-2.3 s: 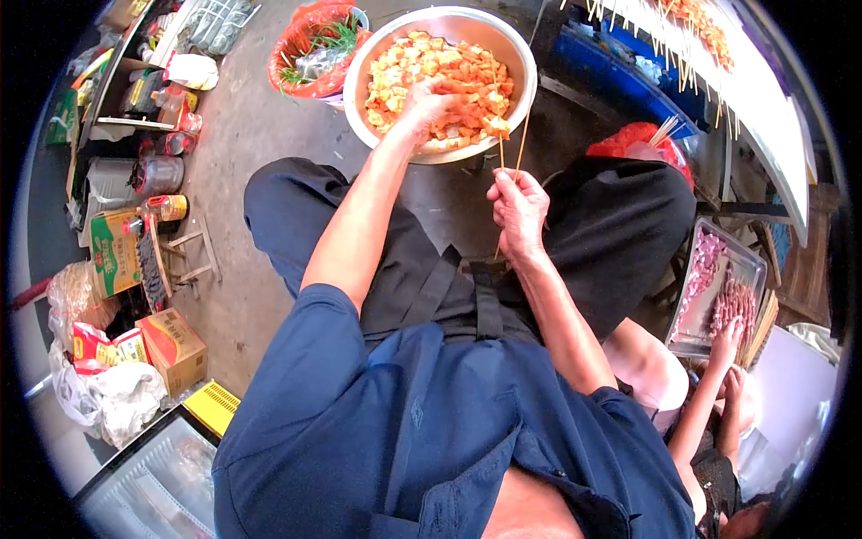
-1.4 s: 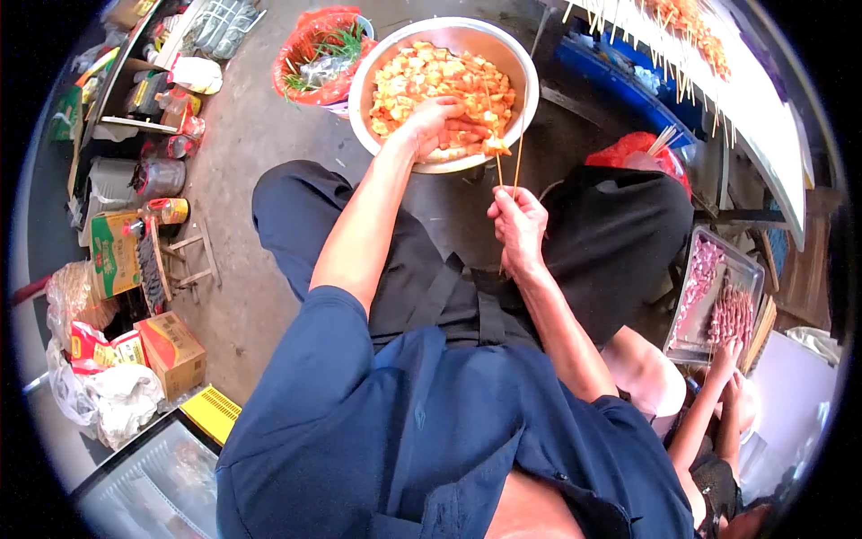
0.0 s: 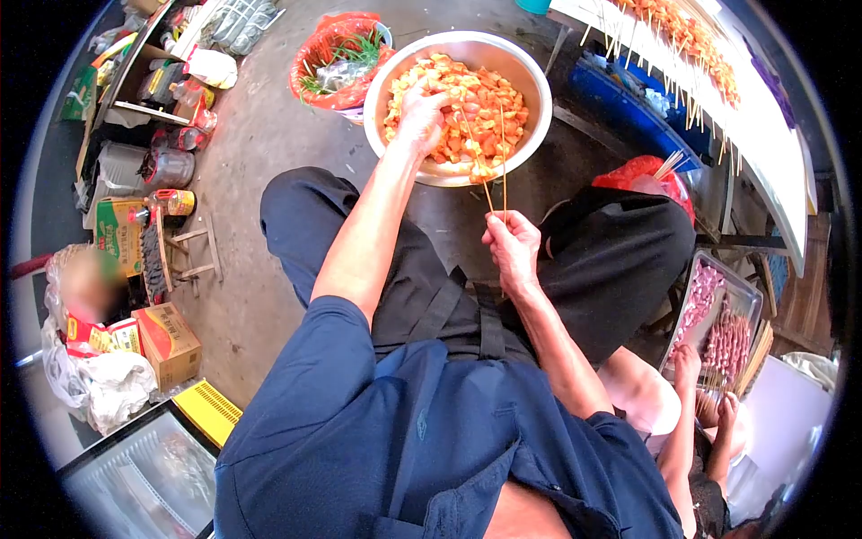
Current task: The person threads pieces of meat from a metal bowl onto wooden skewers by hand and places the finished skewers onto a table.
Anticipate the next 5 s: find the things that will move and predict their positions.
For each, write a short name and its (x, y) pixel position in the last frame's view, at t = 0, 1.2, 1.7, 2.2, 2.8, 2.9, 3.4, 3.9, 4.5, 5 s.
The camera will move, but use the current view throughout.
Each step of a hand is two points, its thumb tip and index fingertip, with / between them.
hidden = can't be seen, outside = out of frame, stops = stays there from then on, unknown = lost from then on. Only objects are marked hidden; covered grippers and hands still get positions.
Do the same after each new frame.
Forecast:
wooden skewer with meat: (480, 168) (492, 168) (495, 155) (523, 153) (516, 161) (515, 161) (495, 164) (483, 165) (495, 163) (506, 160)
wooden skewer: (505, 181) (513, 183) (517, 170) (544, 175) (538, 181) (538, 181) (521, 180) (508, 180) (519, 179) (528, 178)
marinated meat piece: (446, 97) (481, 131) (493, 123) (525, 125) (518, 132) (517, 132) (494, 136) (479, 139) (494, 135) (490, 136)
left hand: (454, 93)/(450, 71) (492, 134)/(483, 130) (496, 129)/(490, 111) (477, 136)/(480, 122) (475, 142)/(474, 135) (472, 143)/(473, 138) (459, 100)/(465, 96) (482, 111)/(497, 114) (473, 108)/(493, 108) (476, 111)/(483, 101)
right hand: (491, 216)/(487, 221) (495, 209)/(490, 215) (496, 195)/(492, 199) (521, 195)/(517, 198) (516, 203)/(511, 207) (516, 203)/(511, 207) (502, 209)/(497, 213) (494, 212)/(489, 217) (499, 208)/(495, 213) (508, 204)/(503, 208)

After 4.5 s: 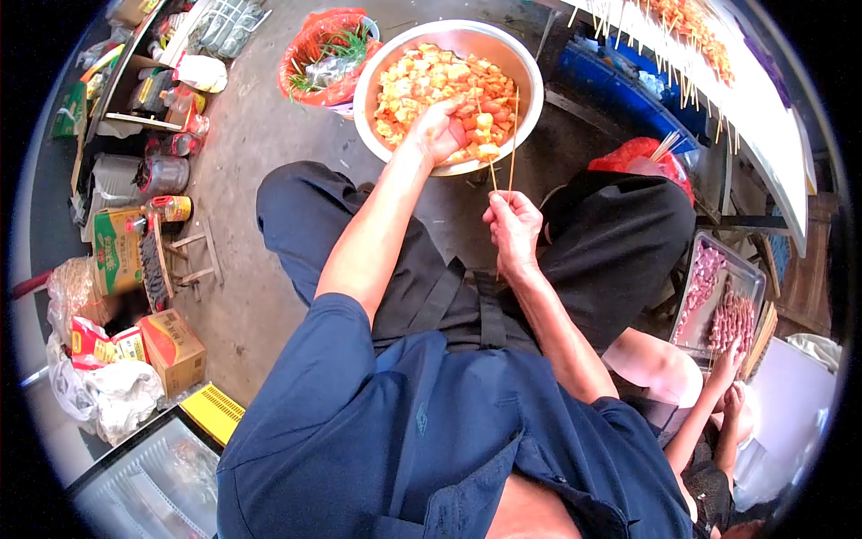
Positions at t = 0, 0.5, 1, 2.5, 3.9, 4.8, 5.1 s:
wooden skewer with meat: (488, 150) (498, 146) (480, 154) (470, 151) (472, 166) (479, 86) (639, 29)
wooden skewer: (513, 164) (522, 164) (507, 166) (497, 167) (501, 183) (509, 177) (503, 179)
marinated meat piece: (485, 121) (481, 123) (477, 125) (466, 129) hidden hidden hidden
marinated meat piece: hidden hidden (452, 104) (440, 80) (450, 115) (478, 18) hidden
left hand: (463, 96)/(484, 94) (466, 99)/(472, 88) (460, 94)/(466, 80) (441, 76)/(436, 60) (466, 113)/(461, 103) (486, 27)/(485, 17) (672, 0)/outside
right hand: (494, 195)/(490, 200) (503, 191)/(498, 195) (490, 199)/(485, 203) (484, 203)/(480, 208) (481, 213)/(477, 216) (500, 195)/(482, 203) (498, 196)/(480, 206)

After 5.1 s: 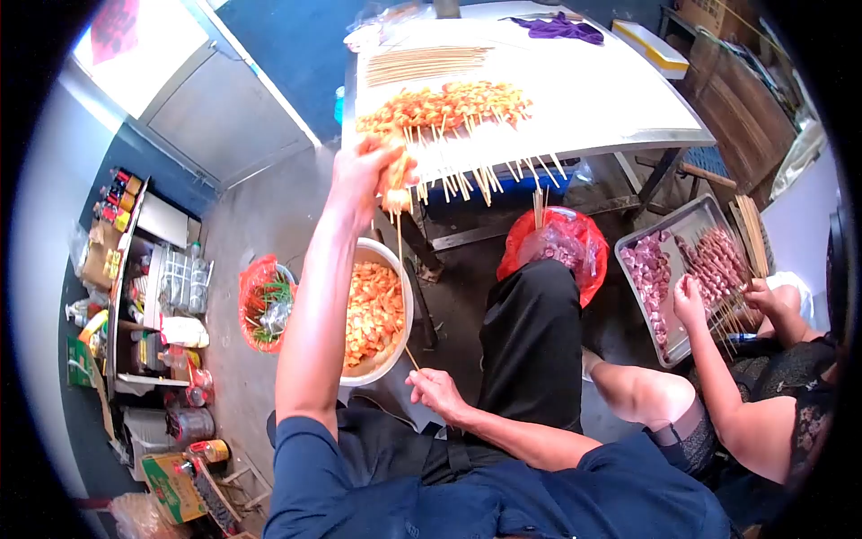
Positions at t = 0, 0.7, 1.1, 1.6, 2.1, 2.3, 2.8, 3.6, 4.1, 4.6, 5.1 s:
wooden skewer with meat: (396, 199) (372, 152) hidden hidden hidden hidden hidden hidden hidden hidden hidden
wooden skewer: (411, 358) (410, 352) (411, 335) (412, 339) (407, 339) (402, 347) (390, 354) (388, 355) (393, 359) stops
marinated meat piece: hidden hidden hidden hidden hidden (365, 331) (350, 321) (346, 319) (351, 326) (362, 328) (368, 333)
left hand: (396, 146)/(396, 141) (375, 117)/(375, 113) (371, 335)/(373, 332) (394, 345)/(394, 347) (386, 352)/(385, 349) (370, 329)/(371, 323) (358, 323)/(357, 309) (346, 315)/(345, 302) (352, 317)/(348, 304) (362, 319)/(363, 309) (369, 328)/(367, 321)
right hand: (412, 373)/(408, 385) (414, 367)/(413, 368) (423, 362)/(419, 365) (423, 366)/(421, 368) (423, 367)/(420, 366) (418, 372)/(416, 371) (413, 379)/(412, 380) (412, 380)/(411, 383) (416, 382)/(414, 382) (418, 385)/(417, 385) (411, 385)/(409, 386)

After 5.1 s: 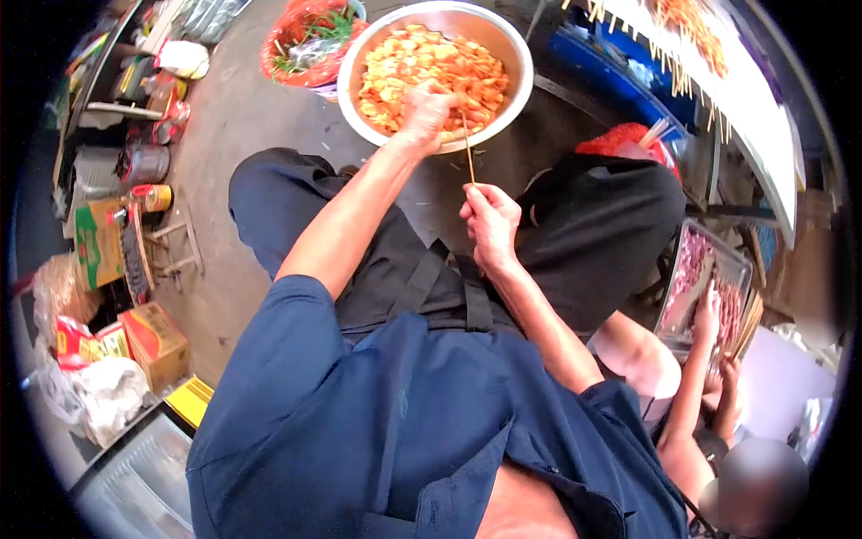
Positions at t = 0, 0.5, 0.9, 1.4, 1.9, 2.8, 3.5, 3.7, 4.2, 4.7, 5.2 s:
wooden skewer: (469, 150) (474, 107) (493, 126) (492, 135) (474, 137) (472, 140) (474, 150) (479, 145) (477, 132) (499, 117) (498, 128)
marinated meat piece: (455, 101) (473, 112) (494, 127) (492, 139) (477, 145) (474, 150) (477, 156) (481, 149) (478, 133) (500, 119) (499, 132)
marinated meat piece: hidden hidden hidden hidden (445, 73) (447, 69) (459, 88) (469, 104) (472, 104) (483, 106) (495, 108)
left hand: (463, 97)/(463, 89) (474, 103)/(467, 100) (455, 81)/(449, 76) (467, 93)/(465, 88) (451, 72)/(451, 63) (450, 63)/(456, 59) (465, 87)/(470, 82) (473, 102)/(474, 98) (477, 103)/(469, 99) (449, 77)/(451, 72) (447, 120)/(446, 113)
right hand: (470, 188)/(464, 188) (479, 135)/(472, 141) (495, 163)/(488, 168) (493, 174)/(487, 179) (482, 179)/(476, 183) (480, 185)/(473, 187) (478, 192)/(472, 193) (479, 186)/(472, 188) (473, 166)/(468, 168) (495, 153)/(489, 158) (496, 165)/(490, 170)

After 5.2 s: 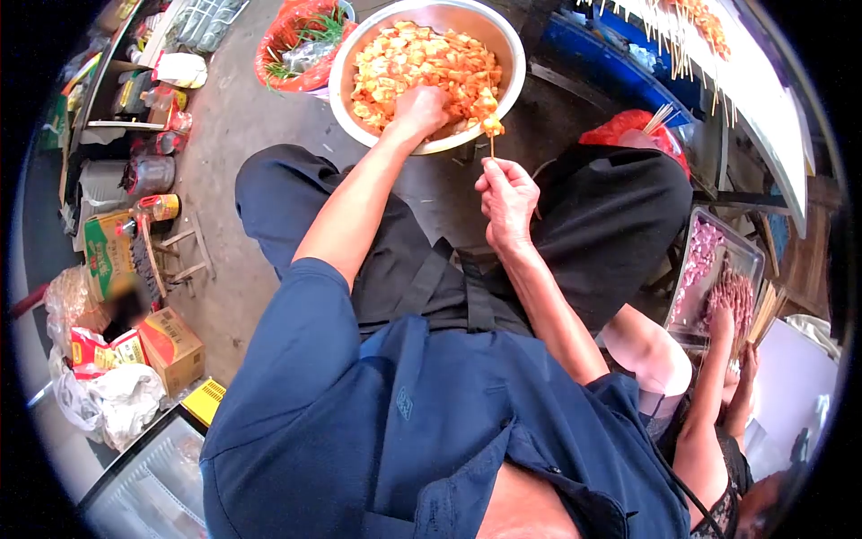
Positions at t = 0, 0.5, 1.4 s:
wooden skewer: (490, 123) (483, 126) (453, 132)
marinated meat piece: (492, 127) (485, 130) (460, 141)
marinated meat piece: (486, 102) (479, 107) (448, 119)
marinated meat piece: hidden (440, 93) (423, 65)
left hand: (443, 116)/(441, 109) (446, 96)/(443, 94) (424, 59)/(427, 49)
right hand: (490, 161)/(485, 166) (485, 164)/(480, 170) (465, 177)/(459, 181)

